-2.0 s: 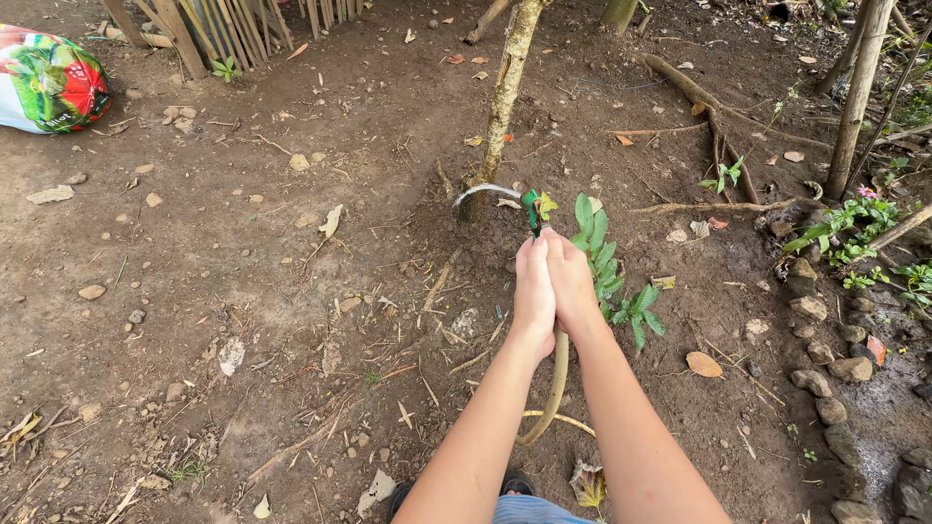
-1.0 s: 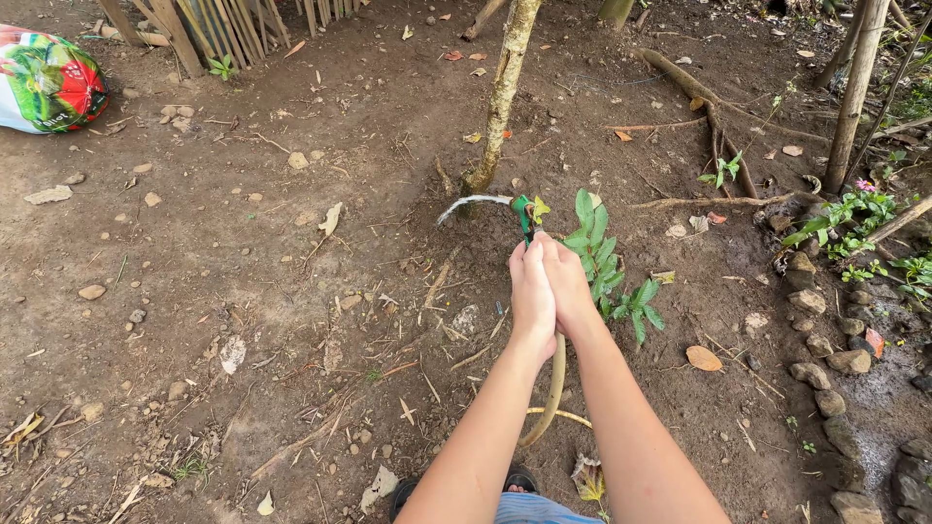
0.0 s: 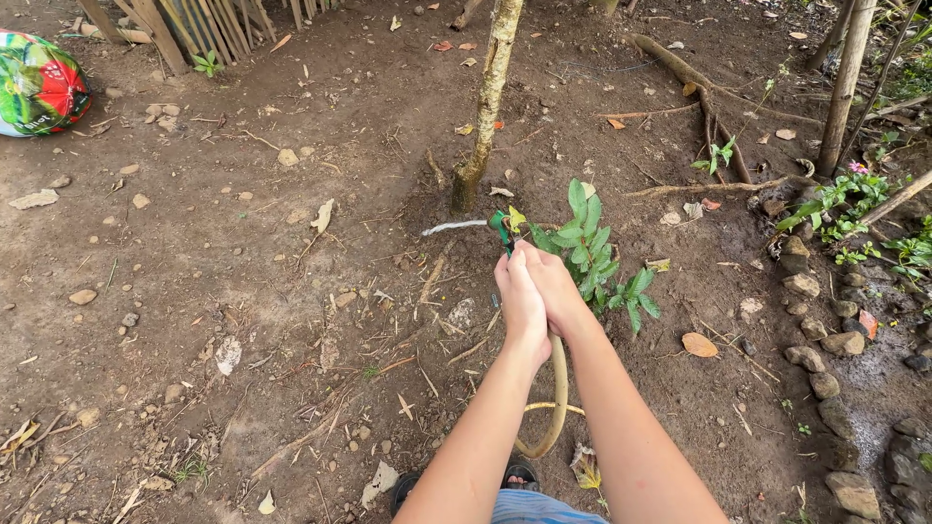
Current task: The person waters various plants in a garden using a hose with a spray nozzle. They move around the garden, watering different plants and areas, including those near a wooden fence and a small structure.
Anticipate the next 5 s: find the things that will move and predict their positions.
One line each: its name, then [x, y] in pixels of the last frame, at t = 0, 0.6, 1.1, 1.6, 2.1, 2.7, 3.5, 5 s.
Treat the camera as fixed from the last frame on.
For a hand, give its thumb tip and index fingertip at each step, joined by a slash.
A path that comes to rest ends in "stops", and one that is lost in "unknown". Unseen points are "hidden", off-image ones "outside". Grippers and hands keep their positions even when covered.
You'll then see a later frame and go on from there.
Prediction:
garden hose with green spray nozzle: [502, 233] [515, 223] [512, 226] [517, 229] [525, 233] [536, 232] [594, 59] hidden
left hand: [514, 252]/[514, 252] [525, 246]/[528, 243] [521, 249]/[526, 246] [526, 251]/[528, 250] [531, 259]/[534, 254] [542, 260]/[543, 254] [604, 100]/[600, 92] unknown
right hand: [521, 243]/[507, 265] [532, 236]/[518, 257] [530, 239]/[515, 259] [534, 242]/[518, 263] [540, 249]/[527, 272] [551, 251]/[537, 257] [613, 86]/[581, 104] unknown

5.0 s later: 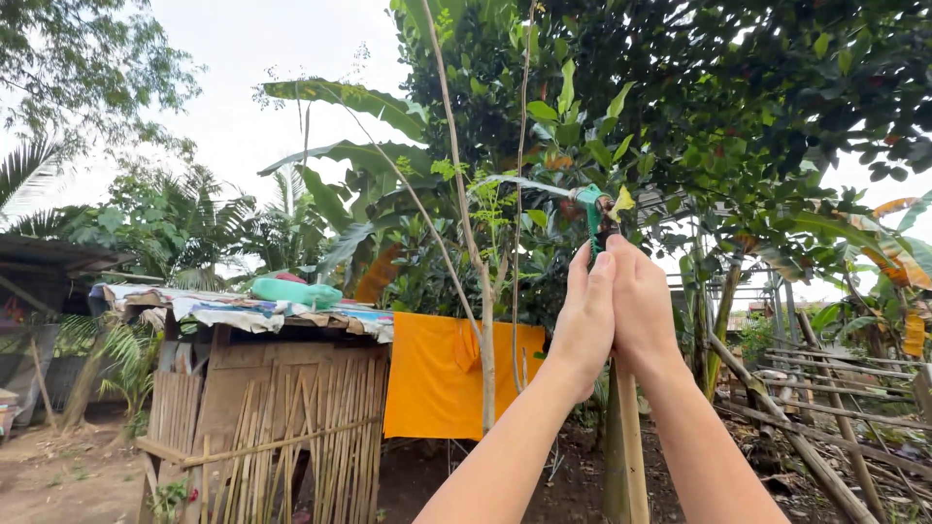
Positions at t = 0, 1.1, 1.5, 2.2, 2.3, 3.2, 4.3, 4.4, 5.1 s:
garden hose with green spray nozzle: [594, 226] [605, 221] [602, 247] [599, 289] [599, 300] [601, 421] outside outside outside
left hand: [601, 263]/[588, 246] [612, 252]/[603, 243] [612, 278]/[603, 270] [612, 316]/[604, 308] [612, 328]/[607, 321] [619, 446]/[630, 443] outside outside outside
right hand: [617, 243]/[598, 264] [628, 236]/[617, 269] [625, 259]/[616, 295] [622, 297]/[615, 330] [619, 307]/[612, 339] [622, 426]/[617, 467] outside outside outside

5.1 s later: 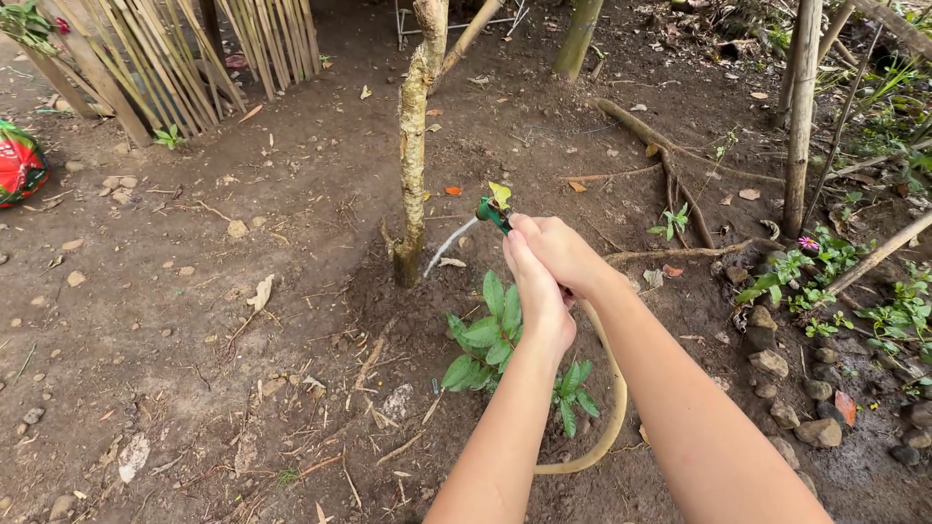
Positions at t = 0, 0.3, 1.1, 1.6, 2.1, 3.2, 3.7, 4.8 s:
garden hose with green spray nozzle: [495, 217] [481, 228] [468, 213] [462, 235] [435, 224] [453, 254] [469, 266] [517, 304]
left hand: [511, 236]/[515, 229] [492, 242]/[503, 235] [478, 234]/[493, 228] [476, 246]/[482, 245] [444, 244]/[479, 238] [466, 273]/[481, 263] [481, 286]/[496, 277] [529, 335]/[543, 318]
right hand: [515, 218]/[515, 250] [498, 227]/[502, 256] [485, 219]/[491, 247] [480, 237]/[483, 264] [453, 233]/[459, 252] [471, 260]/[473, 280] [489, 274]/[490, 299] [536, 319]/[531, 342]

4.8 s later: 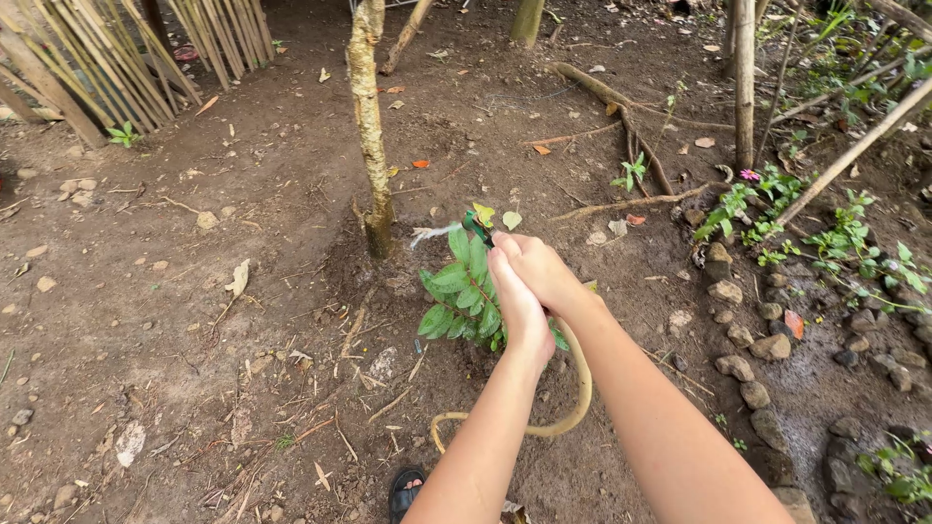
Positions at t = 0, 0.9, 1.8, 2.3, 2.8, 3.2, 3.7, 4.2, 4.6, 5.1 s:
garden hose with green spray nozzle: [479, 229] outside outside outside outside outside outside outside outside outside
left hand: [491, 253]/[506, 243] [856, 417]/[840, 397] outside outside outside outside [915, 16]/[917, 21] outside outside [869, 23]/[868, 33]
right hand: [496, 237]/[496, 263] outside outside outside outside outside [898, 83]/[877, 100] outside/[892, 18] outside [859, 52]/[854, 62]

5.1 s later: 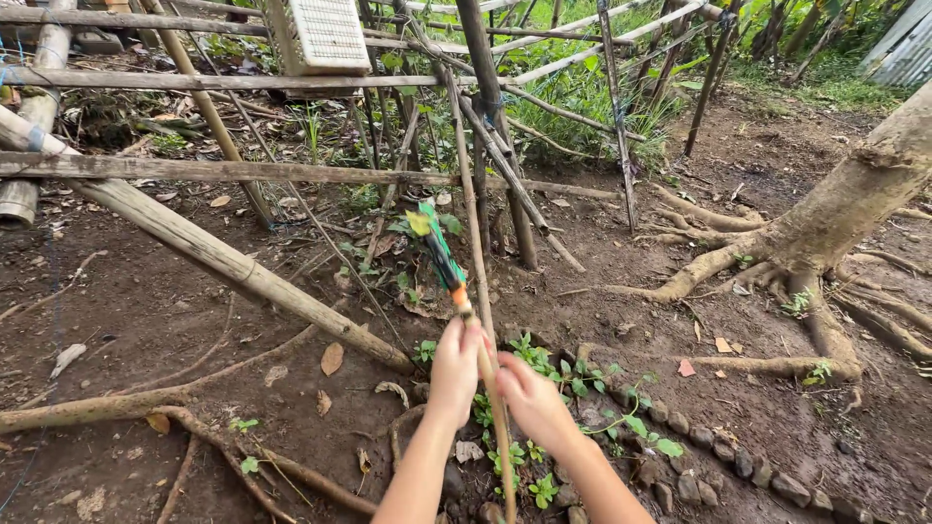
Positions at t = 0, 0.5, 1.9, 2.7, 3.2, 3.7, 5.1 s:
garden hose with green spray nozzle: [441, 255] [415, 307] [417, 318] [396, 349] [389, 361] [392, 367] [391, 375]
left hand: [474, 324]/[483, 332] [461, 404]/[469, 391] [420, 360]/[416, 328] [404, 387]/[403, 359] [397, 399]/[396, 372] [398, 407]/[394, 379] [398, 413]/[401, 384]
right hand: [501, 369]/[495, 361] [412, 350]/[432, 309] [427, 362]/[448, 317] [409, 397]/[426, 349] [403, 410]/[420, 363] [403, 416]/[421, 369] [405, 424]/[419, 376]

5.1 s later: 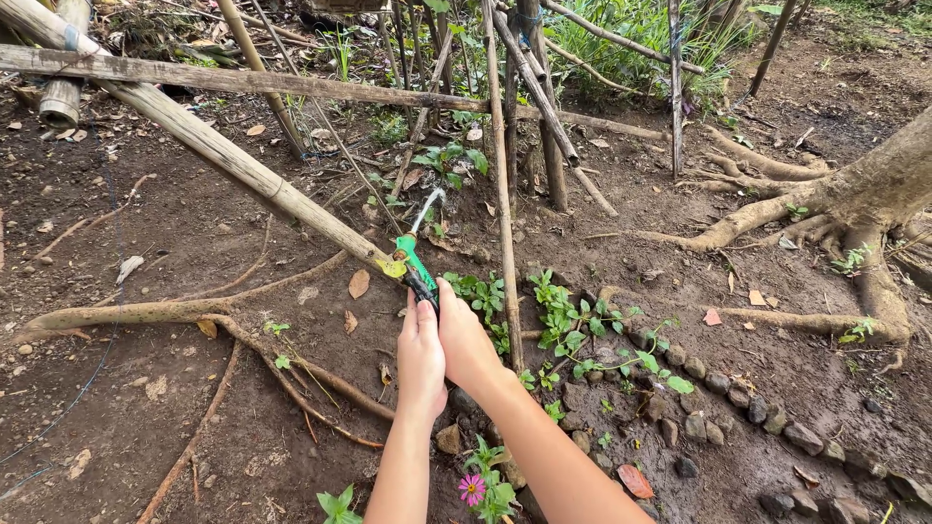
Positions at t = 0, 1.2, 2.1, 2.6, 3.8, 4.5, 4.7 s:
garden hose with green spray nozzle: [415, 272] [413, 282] [384, 274] [381, 273] [395, 280] [421, 280] [428, 275]
left hand: [420, 303]/[424, 283] [420, 310]/[417, 292] [397, 306]/[386, 289] [394, 304]/[382, 288] [409, 309]/[394, 293] [432, 306]/[422, 291] [439, 302]/[431, 285]
right hand: [426, 315]/[441, 277] [425, 326]/[437, 291] [399, 316]/[410, 279] [396, 314]/[406, 276] [411, 324]/[421, 286] [432, 320]/[445, 286] [440, 316]/[451, 285]

